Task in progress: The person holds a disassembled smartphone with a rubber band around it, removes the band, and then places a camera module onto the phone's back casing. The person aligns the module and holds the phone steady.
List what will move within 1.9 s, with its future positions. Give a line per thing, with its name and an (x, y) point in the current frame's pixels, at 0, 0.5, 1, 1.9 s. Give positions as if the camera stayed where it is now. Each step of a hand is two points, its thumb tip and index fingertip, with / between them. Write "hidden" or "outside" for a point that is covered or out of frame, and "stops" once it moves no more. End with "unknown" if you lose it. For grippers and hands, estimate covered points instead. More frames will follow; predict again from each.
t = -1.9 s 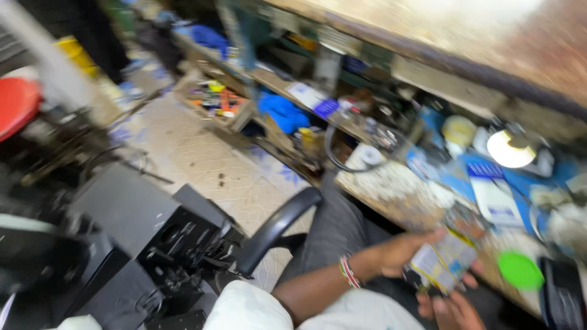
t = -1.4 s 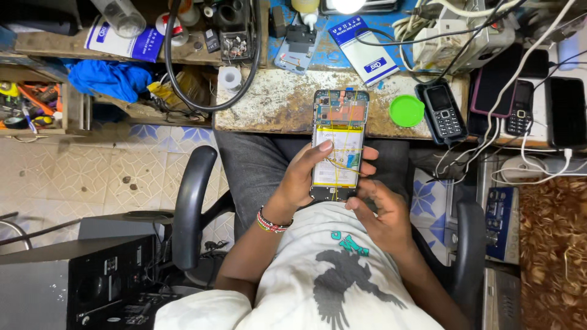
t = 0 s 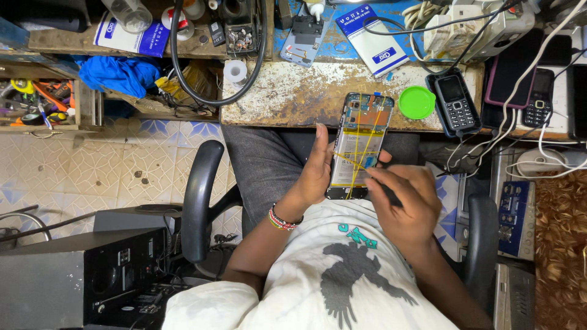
disassembled smartphone: (359, 147) (359, 136) (333, 134) (323, 124)
yellow rubber band: (354, 162) (355, 162) (363, 165) (340, 183)
left hand: (321, 129)/(380, 140) (347, 136)/(372, 131) (309, 112)/(357, 128) (295, 103)/(347, 106)
right hand: (366, 178)/(372, 167) (360, 166)/(360, 167) (386, 174)/(373, 164) (345, 199)/(347, 198)

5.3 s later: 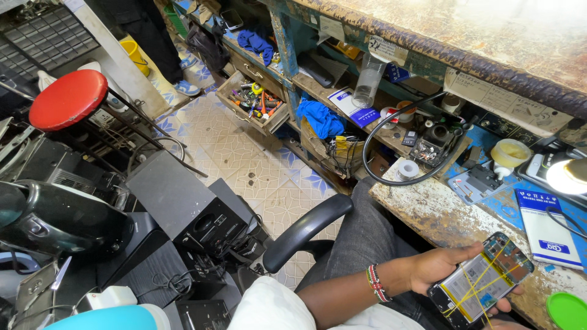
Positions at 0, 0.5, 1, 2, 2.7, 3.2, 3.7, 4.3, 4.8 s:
disassembled smartphone: (481, 280) (479, 281) (480, 274) (457, 235) (472, 247) (466, 242) (483, 259) (496, 274) (494, 273)
yellow rubber band: hidden hidden (476, 285) (496, 301) (573, 329) (553, 273) stops
left hand: (481, 242)/(513, 286) (483, 249)/(495, 287) (478, 245)/(500, 295) (444, 203)/(494, 231) (461, 217)/(508, 257) (453, 210)/(506, 244) (464, 225)/(526, 260) (478, 236)/(542, 279) (476, 236)/(537, 279)

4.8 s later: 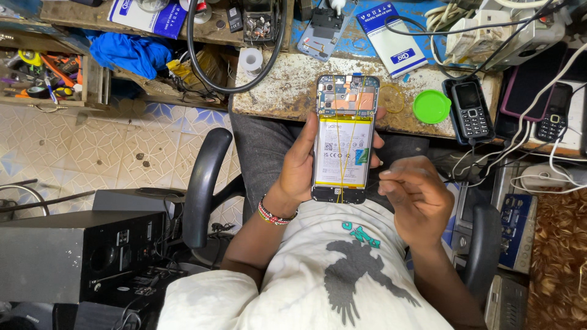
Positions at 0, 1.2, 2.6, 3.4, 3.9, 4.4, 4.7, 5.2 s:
disassembled smartphone: (344, 139) (348, 145) (360, 156) (357, 170) stops
left hand: (313, 112)/(377, 120) (315, 118)/(382, 128) (332, 126)/(386, 138) (380, 179)/(388, 151) (384, 182)/(385, 156) (385, 187)/(385, 162) (385, 185)/(386, 162) (388, 177)/(388, 161)
right hand: (385, 179)/(385, 172) (375, 176)/(379, 167) (391, 160)/(409, 150) (384, 164)/(404, 129) (387, 163)/(407, 129) (403, 154)/(402, 142) (400, 152)/(400, 148) (399, 150)/(397, 150)

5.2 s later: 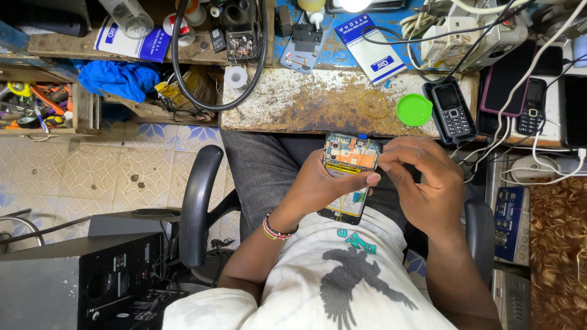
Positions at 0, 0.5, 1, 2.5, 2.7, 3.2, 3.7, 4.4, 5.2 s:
disassembled smartphone: (349, 177) (347, 176) (349, 177) (354, 179) (355, 181) (355, 185) (357, 187) stops
left hand: (376, 183)/(375, 167) (377, 174)/(375, 164) (376, 174)/(374, 164) (379, 188)/(367, 172) (378, 189)/(367, 173) (379, 188)/(367, 173) (379, 188)/(367, 175) stops
right hand: (383, 156)/(380, 156) (379, 156)/(380, 153) (388, 160)/(391, 149) (393, 176)/(392, 162) (387, 176)/(392, 161) (390, 176)/(393, 166) (393, 178)/(395, 167) stops

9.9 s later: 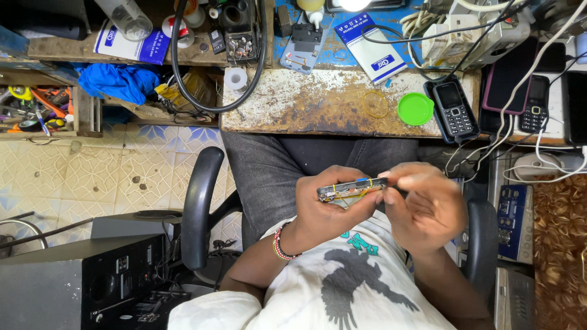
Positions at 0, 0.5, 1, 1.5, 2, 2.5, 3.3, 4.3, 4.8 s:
disassembled smartphone: (351, 192) (354, 190) (351, 192) (346, 188) (333, 176) (330, 176) (346, 189) (348, 193) (349, 195)
left hand: (378, 195)/(368, 181) (372, 180)/(373, 170) (363, 173)/(368, 161) (362, 172)/(366, 160) (344, 160)/(349, 152) (347, 161)/(348, 151) (360, 176)/(358, 163) (381, 202)/(372, 178) (379, 210)/(365, 179)
right hand: (385, 189)/(399, 181) (389, 172)/(391, 164) (384, 181)/(384, 169) (393, 185)/(384, 166) (378, 217)/(366, 205) (371, 209)/(372, 202) (373, 182)/(376, 171) (379, 181)/(383, 173) (384, 190)/(395, 178)

